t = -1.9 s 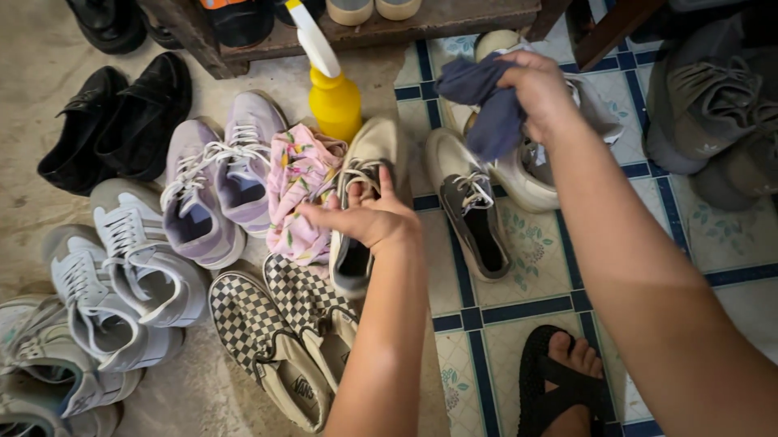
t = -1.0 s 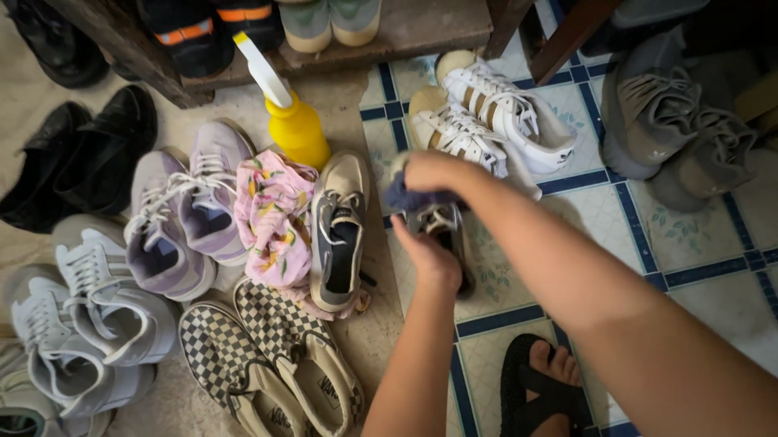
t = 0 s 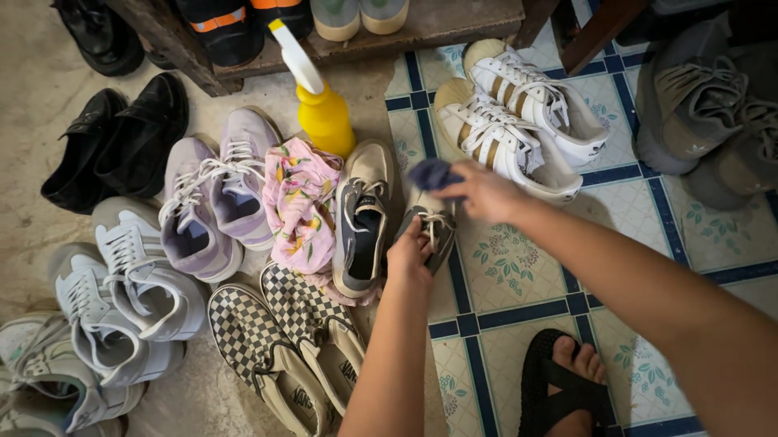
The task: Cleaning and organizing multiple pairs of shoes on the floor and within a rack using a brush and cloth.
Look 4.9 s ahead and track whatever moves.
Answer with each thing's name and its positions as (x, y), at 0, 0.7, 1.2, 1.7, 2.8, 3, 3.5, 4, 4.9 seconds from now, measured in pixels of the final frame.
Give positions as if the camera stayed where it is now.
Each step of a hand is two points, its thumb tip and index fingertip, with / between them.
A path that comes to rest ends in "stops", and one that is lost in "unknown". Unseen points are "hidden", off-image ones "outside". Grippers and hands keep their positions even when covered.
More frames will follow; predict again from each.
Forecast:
cream and navy boat shoe: (428, 221) (308, 137) (185, 208) (147, 254) (114, 218) (126, 233) (67, 273) (149, 278) (142, 297)
blue cloth: (434, 176) (433, 27) (207, 227) (303, 120) (66, 89) (73, 204) (255, 207) (226, 230) (273, 147)
left hand: (415, 217)/(421, 223) (289, 195)/(295, 186) (199, 260)/(206, 255) (216, 255)/(224, 258) (119, 262)/(124, 234) (136, 265)/(128, 245) (111, 290)/(112, 251) (139, 251)/(171, 228) (155, 271)/(173, 246)
right hand: (462, 207)/(429, 200) (441, 51)/outside (254, 256)/(203, 240) (323, 125)/(328, 103) (170, 114)/(116, 75) (174, 242)/(120, 205) (277, 179)/(269, 165) (206, 217)/(208, 232) (293, 123)/(300, 122)

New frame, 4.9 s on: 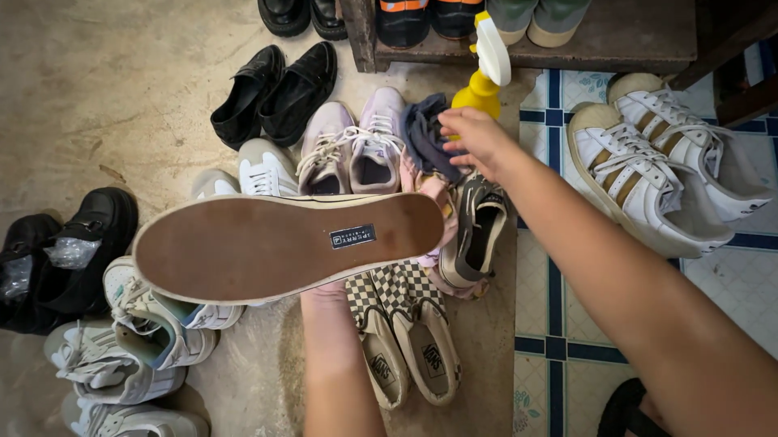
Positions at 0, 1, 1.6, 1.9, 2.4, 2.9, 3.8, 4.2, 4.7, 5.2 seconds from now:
cream and navy boat shoe: (289, 246) (312, 197) (347, 150) (311, 141) (331, 259) (315, 183) (425, 190) (422, 189) (428, 196) (433, 192)
cream and navy boat shoe: (477, 231) (477, 231) (477, 231) (477, 231) (477, 231) (477, 231) (477, 231) (477, 231) (502, 232) (517, 233)
blue cloth: (428, 136) hidden (465, 117) stops
pink floral cloth: (434, 200) (446, 141) (398, 250) (400, 227) (424, 204) (401, 149) (532, 156) (510, 169) (498, 220) (587, 62)
left hand: (288, 225)/(309, 206) (282, 212)/(301, 185) (291, 189)/(311, 166) (287, 194)/(301, 167) (303, 203)/(331, 201) (401, 201)/(404, 206) (466, 236)/(427, 196) (454, 245)/(446, 195) (473, 227)/(474, 201) (453, 234)/(449, 210)
right hand: (445, 117)/(443, 117) (487, 103)/(478, 71) (387, 246)/(390, 244) (428, 178)/(397, 187) (449, 147)/(410, 160) (371, 218)/(372, 179) (465, 184)/(505, 156) (520, 135)/(508, 144) (483, 245)/(493, 215) (559, 80)/(580, 61)

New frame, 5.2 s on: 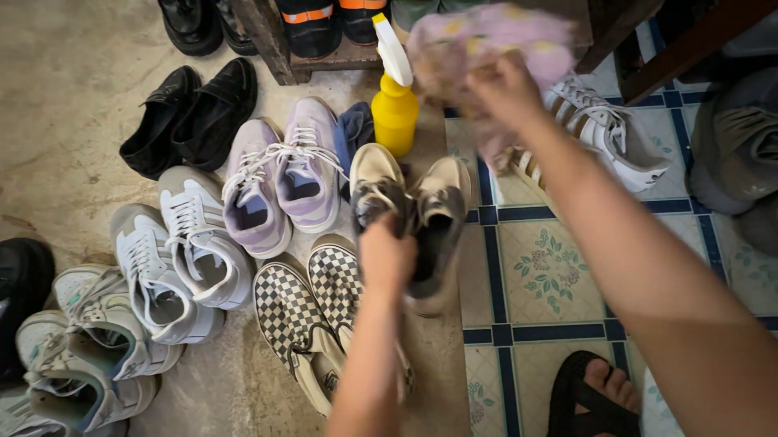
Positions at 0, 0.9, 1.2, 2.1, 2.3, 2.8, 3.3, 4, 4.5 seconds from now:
cream and navy boat shoe: (378, 198) (385, 210) (389, 214) (389, 216) (390, 216) (391, 215) (395, 221) (397, 224) (400, 229)
cream and navy boat shoe: (438, 231) (448, 217) (465, 218) stops
pink floral cloth: (484, 61) (458, 108) stops
black and red brush: hidden (486, 141) (492, 142) (456, 138) (462, 125) (431, 119) (392, 170) (372, 218) (366, 180)
left hand: (401, 237)/(396, 213) (438, 251)/(418, 224) (451, 252)/(421, 232) (447, 256)/(422, 229) (447, 256)/(423, 231) (447, 251)/(423, 229) (443, 257)/(421, 230) (446, 261)/(419, 232) (450, 262)/(421, 231)
right hand: (481, 78)/(498, 58) (521, 117)/(522, 113) (475, 142)/(474, 144) (438, 128)/(448, 143) (445, 113)/(452, 130) (405, 121)/(415, 139) (373, 165)/(385, 164) (351, 168)/(361, 184) (340, 166)/(357, 184)

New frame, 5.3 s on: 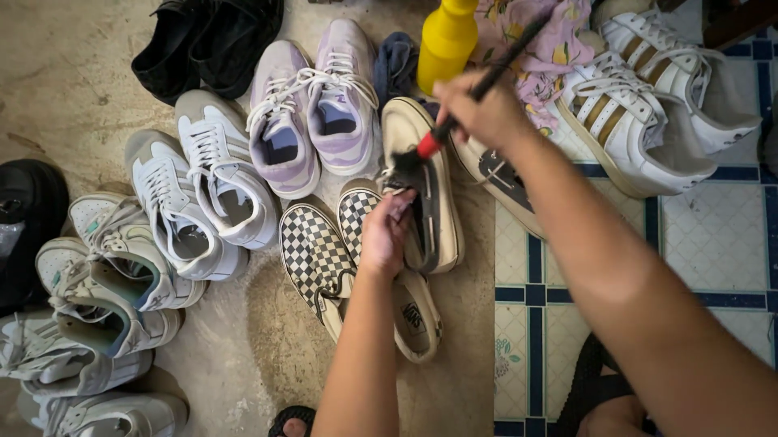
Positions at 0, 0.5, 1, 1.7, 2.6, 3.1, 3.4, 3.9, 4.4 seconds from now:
cream and navy boat shoe: (422, 185) (406, 178) (410, 168) (405, 188) (442, 168) (444, 132) (428, 128) (350, 156) (346, 145)
black and red brush: (468, 101) (442, 215) (420, 215) (512, 54) (552, 39) outside outside (487, 78) (495, 138)
left hand: (387, 194)/(406, 198) (373, 195)/(390, 193) (375, 194)/(394, 196) (369, 194)/(396, 194) (464, 244)/(453, 225) (418, 127)/(431, 103) (357, 76)/(418, 68) (214, 115)/(290, 76) (191, 118)/(293, 78)
right hand: (438, 89)/(442, 117) (416, 199)/(439, 208) (403, 195)/(407, 201) (483, 57)/(481, 67) outside/(532, 33) outside outside (446, 78)/(450, 104) (472, 131)/(480, 151)

